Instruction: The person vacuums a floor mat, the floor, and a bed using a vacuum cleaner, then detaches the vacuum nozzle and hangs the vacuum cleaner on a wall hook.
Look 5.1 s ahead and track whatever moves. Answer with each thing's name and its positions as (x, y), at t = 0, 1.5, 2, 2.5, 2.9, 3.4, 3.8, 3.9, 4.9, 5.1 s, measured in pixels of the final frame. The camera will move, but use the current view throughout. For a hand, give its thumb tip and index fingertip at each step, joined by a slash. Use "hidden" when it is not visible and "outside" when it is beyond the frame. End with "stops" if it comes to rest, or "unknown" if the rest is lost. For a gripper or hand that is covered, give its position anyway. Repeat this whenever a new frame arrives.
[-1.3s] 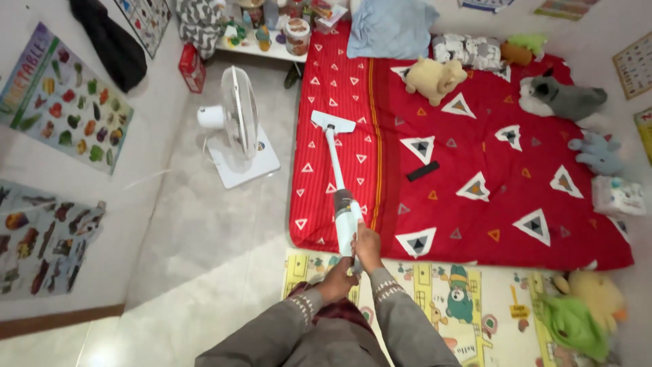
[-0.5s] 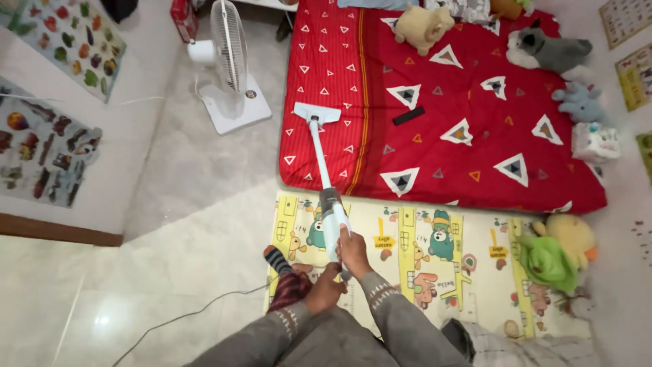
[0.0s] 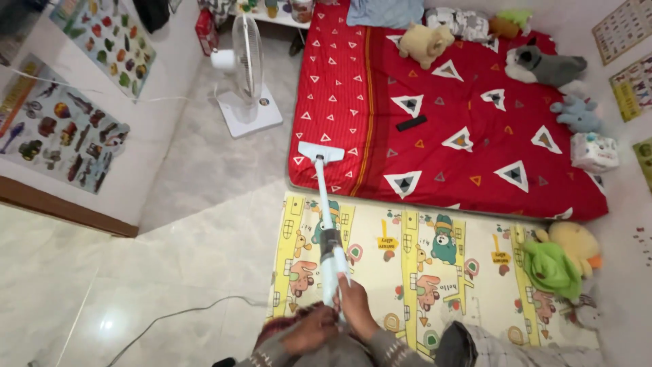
light blue stick vacuum cleaner: (329, 234) (371, 211) (356, 220) (326, 209) (337, 189) (325, 158) (341, 105) (350, 84) (371, 12) (370, 24)
left hand: (339, 329)/(336, 318) (327, 294)/(341, 289) (322, 295)/(339, 295) (223, 215)/(237, 217) (152, 163)/(165, 171) (199, 170)/(212, 175) (255, 156)/(269, 160) (274, 147)/(285, 151) (337, 66)/(346, 67) (336, 64)/(345, 68)
right hand: (341, 275)/(338, 293) (390, 286)/(375, 296) (353, 290)/(339, 302) (302, 271)/(310, 271) (295, 243)/(303, 246) (297, 217)/(281, 224) (336, 153)/(324, 162) (347, 133)/(335, 145) (382, 32)/(374, 41) (379, 42)/(374, 56)

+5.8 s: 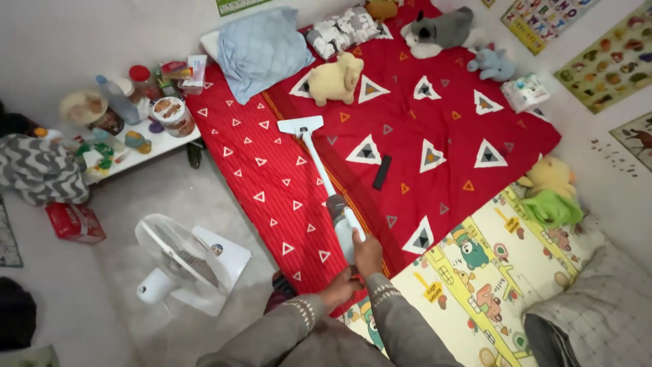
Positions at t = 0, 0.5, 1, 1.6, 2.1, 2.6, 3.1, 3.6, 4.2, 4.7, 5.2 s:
light blue stick vacuum cleaner: (334, 201) (347, 262) (359, 354) outside outside outside (433, 309) (417, 154) (373, 219) (345, 295) outside
left hand: (363, 284)/(364, 266) (375, 340)/(378, 317) outside outside outside outside outside (407, 271)/(410, 258) (364, 305)/(359, 277) outside outside
right hand: (355, 229)/(359, 240) (370, 304)/(371, 308) outside outside outside outside outside (434, 182)/(428, 196) (391, 254)/(383, 269) (363, 352)/outside outside

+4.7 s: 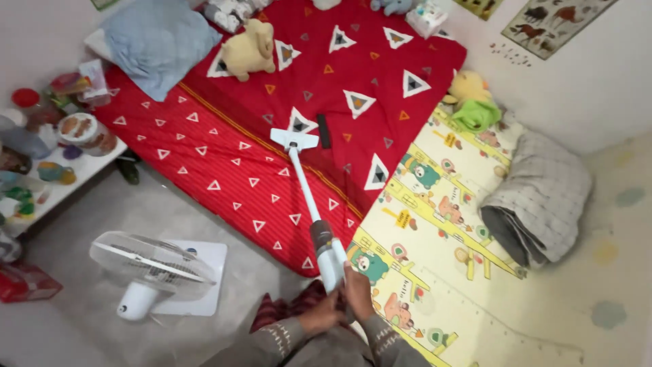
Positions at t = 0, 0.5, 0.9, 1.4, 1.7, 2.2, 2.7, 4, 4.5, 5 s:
light blue stick vacuum cleaner: (319, 227) (352, 312) outside (438, 359) (423, 279) (415, 202) (442, 177) (457, 112) (425, 34) (376, 14)
left hand: (347, 319)/(352, 290) outside outside outside outside/(479, 356) (459, 270)/(453, 240) (491, 239)/(494, 226) (503, 171)/(510, 153) (468, 113)/(467, 98) (417, 74)/(409, 63)
right hand: (348, 264)/(345, 282) outside outside outside (473, 340)/(461, 356) (451, 234)/(450, 250) (481, 205)/(480, 221) (525, 138)/(512, 156) (470, 56)/(464, 74) (407, 30)/(404, 47)

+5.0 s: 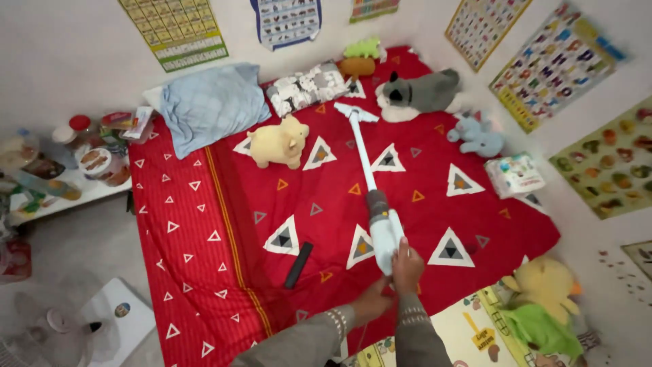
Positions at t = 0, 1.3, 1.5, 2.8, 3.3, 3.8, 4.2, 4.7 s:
light blue stick vacuum cleaner: (375, 198) (360, 228) (358, 252) outside outside outside (444, 317) (449, 196)
left hand: (392, 304)/(396, 275) (362, 314)/(365, 287) (358, 350)/(367, 318) outside unknown
right hand: (404, 239)/(393, 255) (372, 266)/(366, 283) (371, 295)/(365, 311) unknown

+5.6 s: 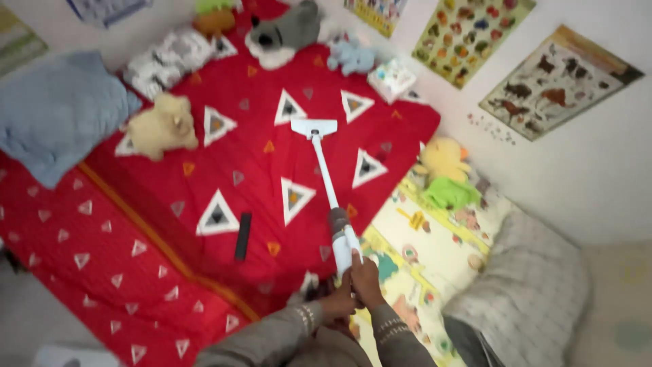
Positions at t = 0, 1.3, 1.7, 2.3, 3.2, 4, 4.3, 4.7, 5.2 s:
light blue stick vacuum cleaner: (337, 215) outside outside (393, 226) (383, 147) (378, 304) (388, 364) (416, 335) (454, 297)
left hand: (365, 304)/(353, 267) outside outside (427, 349)/(422, 289) (405, 218)/(391, 196) outside unknown

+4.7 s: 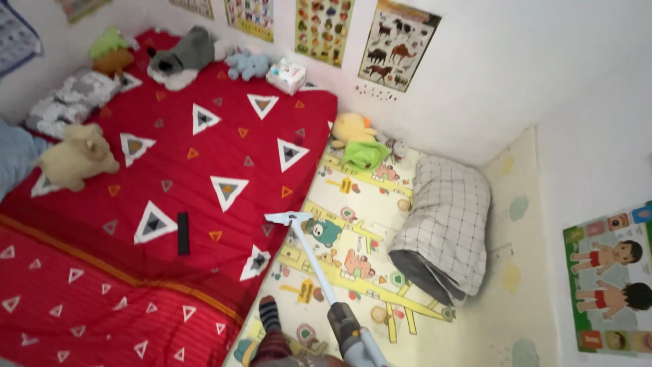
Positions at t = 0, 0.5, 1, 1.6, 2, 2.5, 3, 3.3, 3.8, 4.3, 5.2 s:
light blue stick vacuum cleaner: (324, 223) (336, 177) (313, 104) (302, 137) (291, 176) (285, 252) (273, 323) outside (274, 344) (240, 231) (151, 116)

